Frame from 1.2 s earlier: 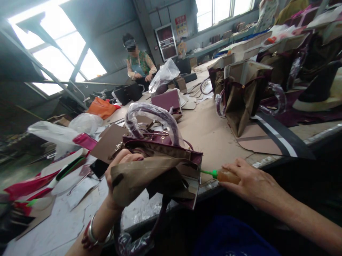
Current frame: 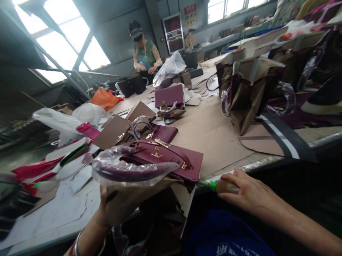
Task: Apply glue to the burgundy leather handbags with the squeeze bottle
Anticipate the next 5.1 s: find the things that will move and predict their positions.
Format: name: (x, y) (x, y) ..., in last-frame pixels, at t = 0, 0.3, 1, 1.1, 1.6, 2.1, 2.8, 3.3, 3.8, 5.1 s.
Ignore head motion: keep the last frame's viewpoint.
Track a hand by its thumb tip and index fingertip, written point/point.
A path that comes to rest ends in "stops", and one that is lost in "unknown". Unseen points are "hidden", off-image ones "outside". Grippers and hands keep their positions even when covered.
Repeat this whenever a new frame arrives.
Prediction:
burgundy leather handbag: hidden hidden (152, 193) (151, 193) (153, 193) (154, 192) (156, 190) (156, 188) (156, 185) hidden
glue squeeze bottle with green nozzle: (227, 188) (228, 187) (228, 195) (228, 204) (229, 198) (229, 191) (229, 211) (227, 224) (227, 212) (225, 228)
right hand: (223, 190)/(221, 180) (223, 190)/(221, 181) (223, 199)/(220, 191) (222, 203)/(219, 195) (222, 199)/(220, 192) (222, 196)/(221, 186) (221, 215)/(218, 203) (220, 225)/(215, 210) (219, 223)/(215, 209) (217, 240)/(211, 220)

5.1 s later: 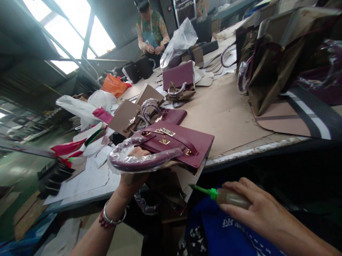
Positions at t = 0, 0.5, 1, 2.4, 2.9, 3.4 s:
burgundy leather handbag: hidden (167, 158) (166, 156) (169, 157) (170, 151) (175, 144)
glue squeeze bottle with green nozzle: (231, 199) (233, 205) (235, 186) (234, 222) (256, 178) (246, 128)
right hand: (222, 207)/(217, 192) (227, 206)/(222, 191) (227, 188)/(225, 177) (229, 226)/(220, 209) (262, 170)/(243, 161) (240, 126)/(252, 117)

